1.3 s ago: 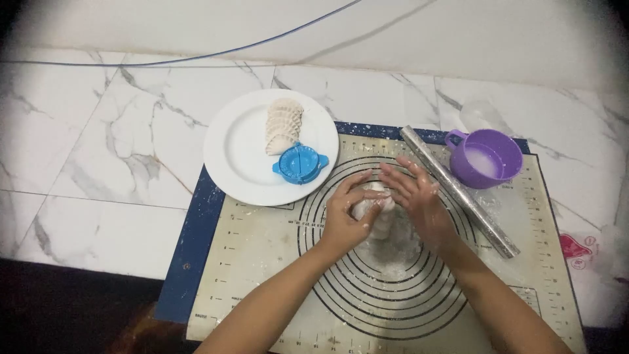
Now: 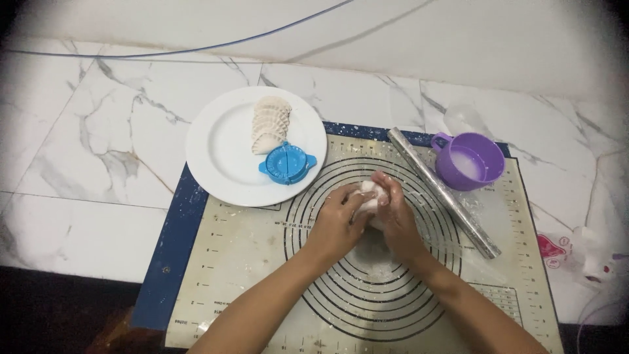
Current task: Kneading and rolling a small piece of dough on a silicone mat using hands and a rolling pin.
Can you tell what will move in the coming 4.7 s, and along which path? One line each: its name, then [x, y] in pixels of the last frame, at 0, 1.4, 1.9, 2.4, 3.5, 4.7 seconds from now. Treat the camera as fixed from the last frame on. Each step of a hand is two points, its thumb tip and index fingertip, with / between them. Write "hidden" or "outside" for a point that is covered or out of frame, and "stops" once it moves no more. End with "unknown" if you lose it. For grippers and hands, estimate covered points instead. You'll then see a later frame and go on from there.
white dough ball: [371, 198] [381, 220] [389, 223] [390, 223] [372, 234] [370, 238]
left hand: [371, 211]/[370, 194] [343, 185]/[350, 180] [347, 186]/[354, 181] [350, 187]/[357, 183] [384, 235]/[381, 223] [387, 230]/[379, 242]
right hand: [382, 195]/[378, 171] [394, 182]/[379, 203] [408, 185]/[393, 205] [407, 180]/[396, 206] [425, 198]/[402, 181] [412, 183]/[388, 186]

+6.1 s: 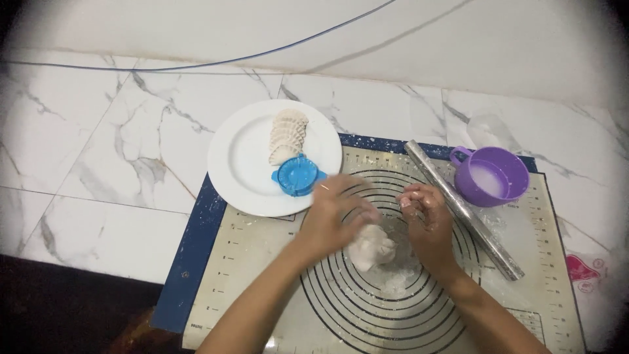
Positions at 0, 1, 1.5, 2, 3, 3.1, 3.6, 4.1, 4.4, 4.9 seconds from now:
white dough ball: [371, 247] [389, 251] [385, 249] [365, 233] [385, 248] [390, 241] [448, 210] [453, 199] [422, 211] [398, 222]
left hand: [376, 216]/[375, 213] [419, 256]/[388, 252] [409, 240]/[383, 248] [364, 198]/[356, 216] [313, 191]/[362, 185] [313, 197]/[358, 178] [325, 197]/[345, 173] [323, 194]/[344, 174] [321, 191]/[343, 171] [346, 194]/[351, 174]
right hand: [402, 200]/[406, 195] [398, 206]/[395, 201] [409, 203]/[397, 206] [415, 210]/[394, 194] [360, 266]/[377, 231] [390, 234]/[392, 221] [463, 182]/[462, 194] [435, 183]/[456, 190] [406, 197]/[422, 205] [417, 188]/[399, 196]

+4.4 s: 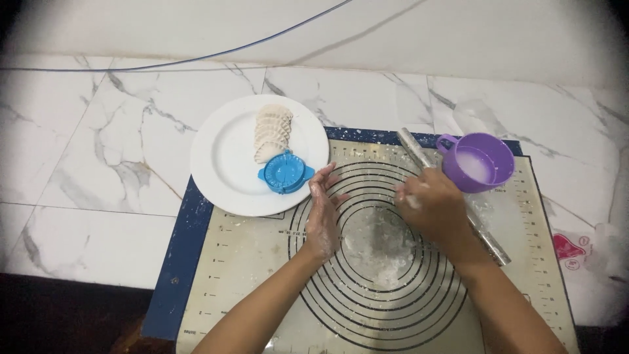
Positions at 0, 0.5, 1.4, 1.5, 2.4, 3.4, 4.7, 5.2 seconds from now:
white dough ball: [414, 201] [390, 213] [369, 204] [369, 203] [379, 205] [362, 255] [379, 226] [360, 231]
left hand: [310, 186]/[332, 165] [336, 188]/[341, 167] [370, 211]/[353, 171] [375, 216]/[358, 172] [374, 209]/[368, 181] [297, 181]/[319, 164] [347, 193]/[357, 183] [293, 190]/[323, 160]
right hand: [396, 187]/[413, 194] [407, 178]/[390, 187] [355, 222]/[371, 180] [355, 215]/[369, 182] [362, 205]/[377, 200] [342, 277]/[336, 241] [396, 188]/[386, 212] [348, 247]/[345, 220]

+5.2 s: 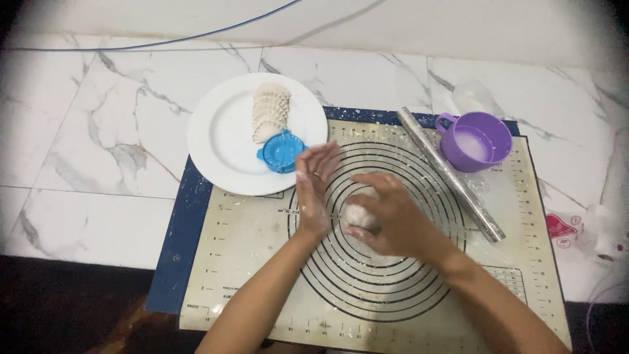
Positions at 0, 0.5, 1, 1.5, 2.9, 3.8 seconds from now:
white dough ball: [361, 213] [352, 218] [366, 201] [357, 203] [386, 190] [358, 185]
left hand: [294, 173]/[323, 143] [283, 161]/[305, 140] [343, 163]/[355, 158] [334, 185]/[349, 153] [365, 195]/[350, 155] [349, 185]/[345, 152]
right hand: [349, 230]/[346, 203] [347, 235]/[340, 208] [365, 197]/[366, 177] [369, 184]/[357, 199] [431, 171]/[400, 155] [364, 195]/[368, 169]

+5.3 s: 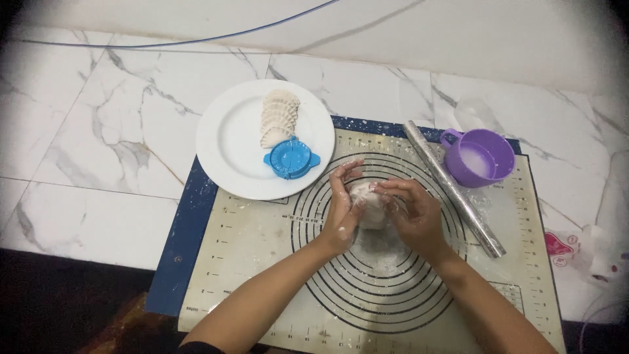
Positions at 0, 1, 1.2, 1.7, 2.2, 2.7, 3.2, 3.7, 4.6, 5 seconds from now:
white dough ball: [370, 204] [364, 199] [367, 202] [374, 209] [379, 213] [383, 193] [367, 195] [369, 191] [373, 215] [374, 216]
left hand: [364, 198]/[356, 161] [363, 198]/[355, 159] [360, 201]/[355, 160] [375, 256]/[371, 180] [387, 256]/[386, 185] [366, 197]/[362, 166] [368, 187]/[375, 193] [368, 185]/[365, 194] [371, 175]/[368, 196] [372, 175]/[368, 198]
right hand: [381, 198]/[382, 187] [371, 208]/[377, 193] [373, 206]/[389, 180] [384, 187]/[364, 203] [387, 189]/[385, 218] [420, 173]/[395, 185] [380, 185]/[362, 183] [381, 180]/[368, 198] [383, 174]/[377, 203] [386, 171]/[377, 201]

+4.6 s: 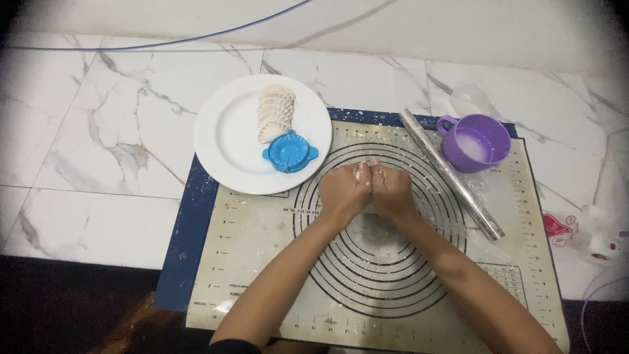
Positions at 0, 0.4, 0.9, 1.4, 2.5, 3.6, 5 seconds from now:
white dough ball: [369, 204] [370, 205] [368, 204] [368, 205] [392, 214] hidden [364, 206]
left hand: [364, 165]/[363, 186] [365, 165]/[363, 187] [366, 163]/[362, 187] [364, 160]/[361, 187] [409, 235]/[405, 169] [384, 254]/[368, 193] [378, 229]/[363, 181]
right hand: [376, 163]/[372, 192] [380, 161]/[372, 190] [377, 159]/[372, 189] [380, 160]/[372, 189] [413, 167]/[395, 177] [357, 193]/[363, 215] [369, 183]/[368, 215]

